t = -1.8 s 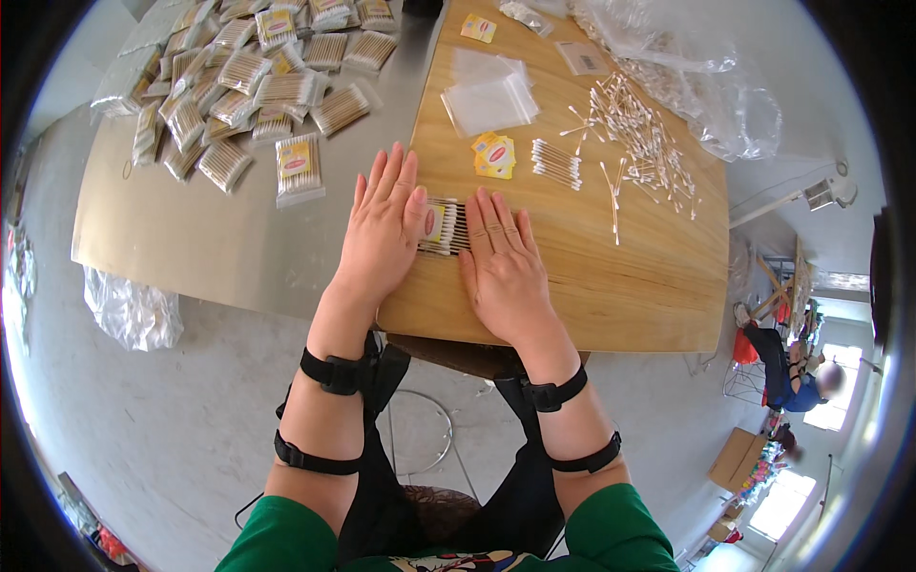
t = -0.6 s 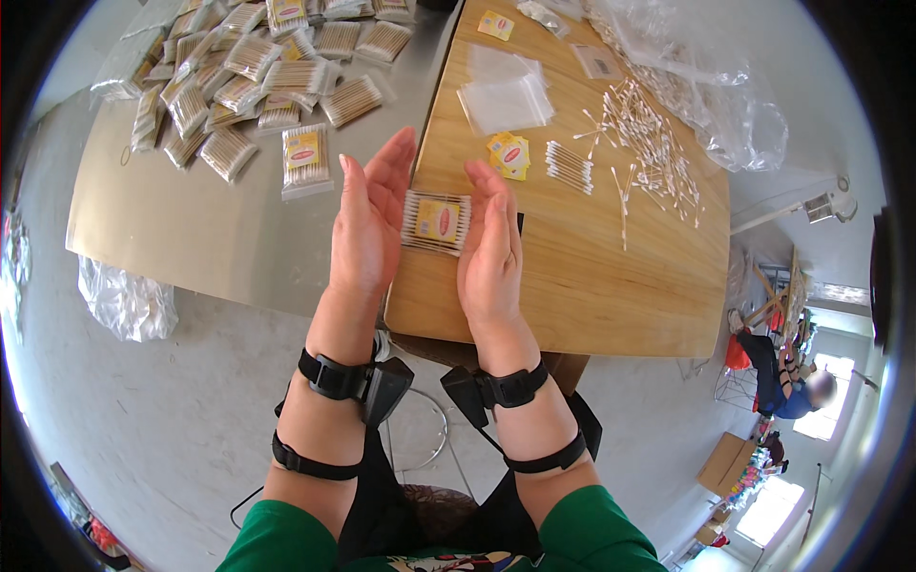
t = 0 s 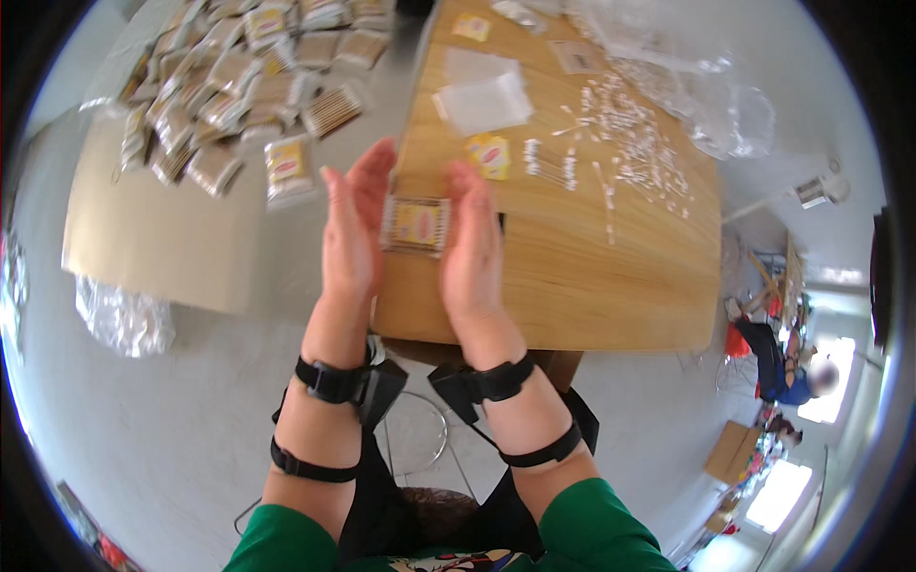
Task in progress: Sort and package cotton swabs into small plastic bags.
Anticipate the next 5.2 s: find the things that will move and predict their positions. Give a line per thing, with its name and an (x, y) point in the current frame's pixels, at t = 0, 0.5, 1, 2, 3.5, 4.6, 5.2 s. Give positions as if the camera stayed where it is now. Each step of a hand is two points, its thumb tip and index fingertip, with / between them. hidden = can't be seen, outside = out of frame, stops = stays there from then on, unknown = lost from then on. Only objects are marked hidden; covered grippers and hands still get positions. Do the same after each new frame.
small plastic swab bag with yellow label: (414, 225) (350, 225) (385, 227) stops
bunch of cotton swabs: (551, 164) (536, 165) (521, 190) (526, 255) (531, 260) stops
single cotton swab: (610, 220) (610, 220) (610, 220) (610, 220) (610, 220) (587, 199) hidden
left hand: (321, 169)/(385, 144) (453, 222)/(430, 174) (491, 230)/(480, 181) (502, 262)/(517, 219) unknown
right hand: (473, 194)/(448, 166) (531, 184)/(555, 144) (518, 210)/(532, 168) (565, 276)/(553, 267) (557, 275)/(549, 259) (581, 225)/(593, 219) (550, 224)/(551, 212)

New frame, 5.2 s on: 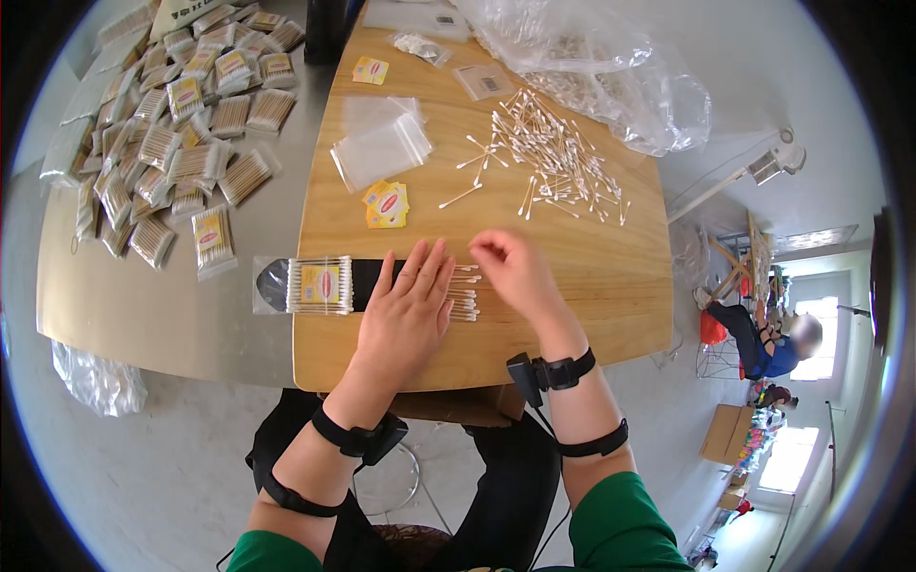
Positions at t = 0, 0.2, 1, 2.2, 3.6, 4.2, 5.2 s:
single cotton swab: hidden hidden hidden (456, 290) (476, 397) hidden hidden
right hand: (476, 256)/(476, 244) (501, 209)/(501, 193) (488, 261)/(478, 260) (477, 297)/(477, 298) (512, 358)/(512, 359) (517, 210)/(533, 210) (480, 278)/(483, 251)

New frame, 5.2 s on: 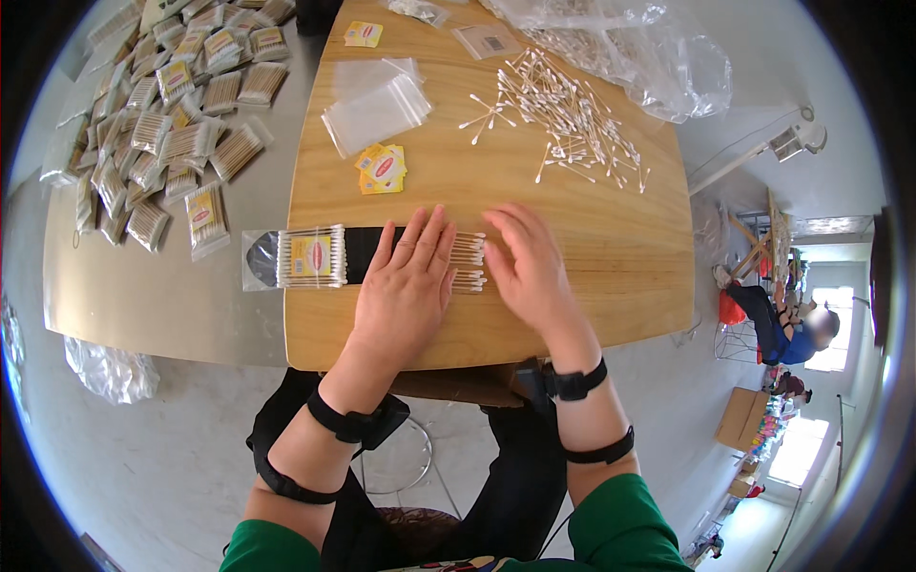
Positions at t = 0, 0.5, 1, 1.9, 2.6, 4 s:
small plastic swab bag with yellow label: (295, 257) (295, 257) (295, 257) hidden (330, 253) (307, 256)
bunch of cotton swabs: (464, 262) (461, 252) (461, 253) (397, 251) hidden (362, 255)

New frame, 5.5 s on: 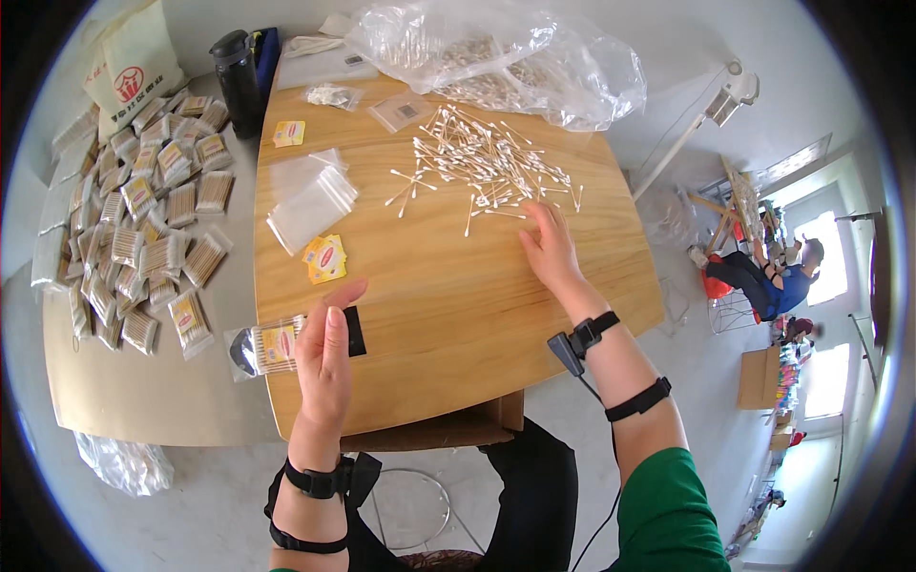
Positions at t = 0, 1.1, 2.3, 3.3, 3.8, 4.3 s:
left hand: (328, 306)/(352, 287) (390, 328)/(386, 295) (383, 345)/(380, 339) (366, 317)/(364, 316) (391, 314)/(384, 310) (386, 323)/(382, 320)
right hand: (521, 231)/(524, 202) (424, 325)/(430, 278) (456, 322)/(458, 316) (442, 313)/(443, 307) (441, 317)/(442, 310) (440, 320)/(446, 316)

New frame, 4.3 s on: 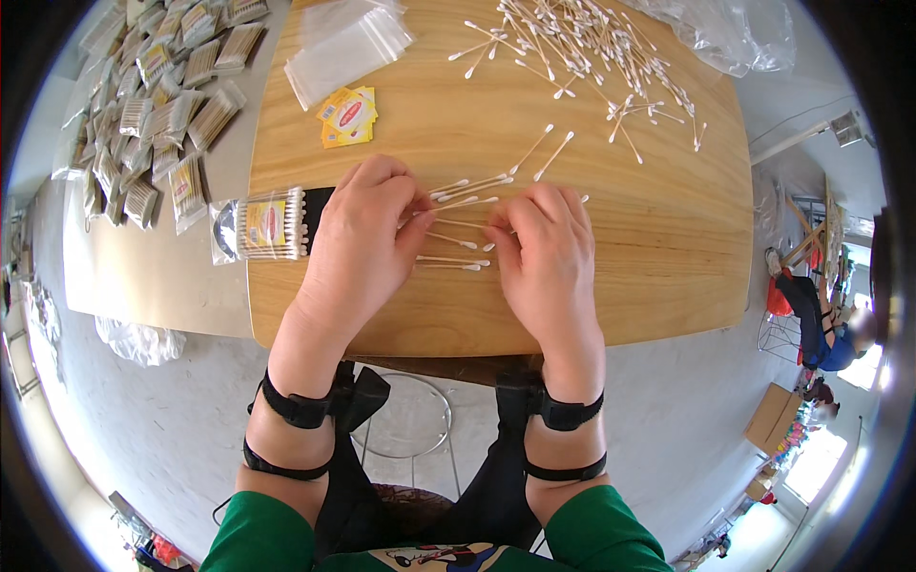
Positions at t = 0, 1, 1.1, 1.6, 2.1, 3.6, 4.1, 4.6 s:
bunch of cotton swabs: (458, 214) (467, 221) (468, 227) (471, 237) (464, 236) (463, 249) (472, 247) (457, 246)
single cotton swab: hidden (520, 228) (513, 231) (510, 249) (544, 260) (503, 201) hidden hidden
single cotton swab: (531, 150) (531, 150) (531, 150) (531, 150) (531, 150) (531, 150) (531, 150) (556, 236)
left hand: (422, 215)/(417, 209) (433, 208)/(443, 200) (434, 212)/(443, 205) (436, 236)/(436, 223) (434, 218)/(429, 210) (440, 198)/(464, 197) (459, 212)/(461, 201) (459, 265)/(469, 188)
right hand: (497, 228)/(506, 224) (538, 263)/(534, 246) (557, 236)/(548, 217) (544, 244)/(545, 228) (568, 255)/(574, 240) (539, 217)/(546, 215) (526, 215)/(511, 185) (559, 310)/(547, 284)

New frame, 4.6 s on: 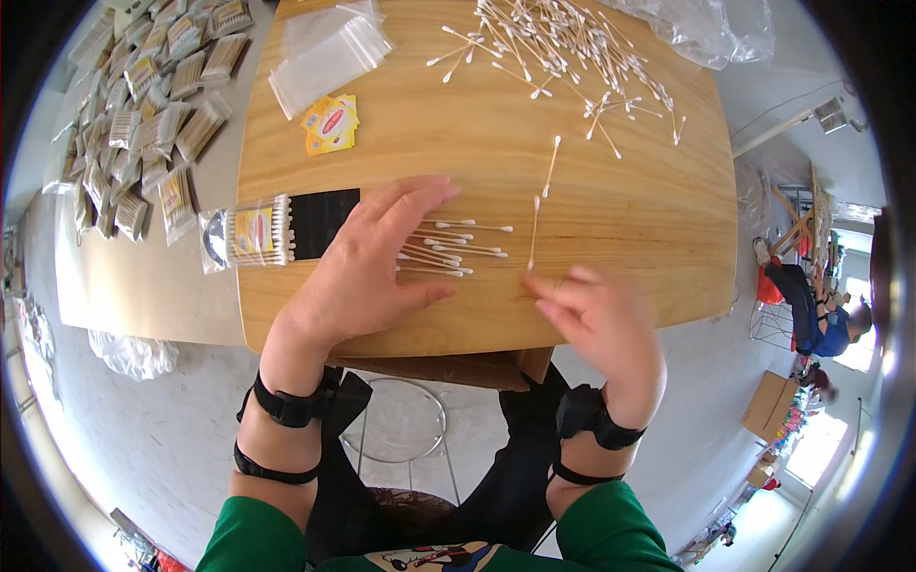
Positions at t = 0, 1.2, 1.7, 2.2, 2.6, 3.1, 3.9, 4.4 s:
bunch of cotton swabs: (437, 247) (408, 238) (441, 240) (441, 240) (442, 245) (434, 248) stops
single cotton swab: (534, 233) (512, 282) (504, 282) (456, 287) hidden hidden hidden hidden
single cotton swab: (551, 166) (551, 166) (551, 161) (474, 176) (453, 196) hidden hidden hidden
left hand: (440, 266)/(446, 190) (473, 300)/(505, 290) (453, 314)/(476, 301) (410, 320)/(423, 305) (404, 253)/(426, 222) (403, 215)/(418, 181) (353, 213)/(409, 169) (357, 226)/(404, 175)
right hand: (542, 306)/(529, 281) (512, 378)/(500, 367) (543, 227)/(545, 193) (510, 219)/(504, 197) (481, 213)/(472, 193) (518, 198)/(493, 168) (528, 202)/(474, 159) (509, 210)/(468, 170)

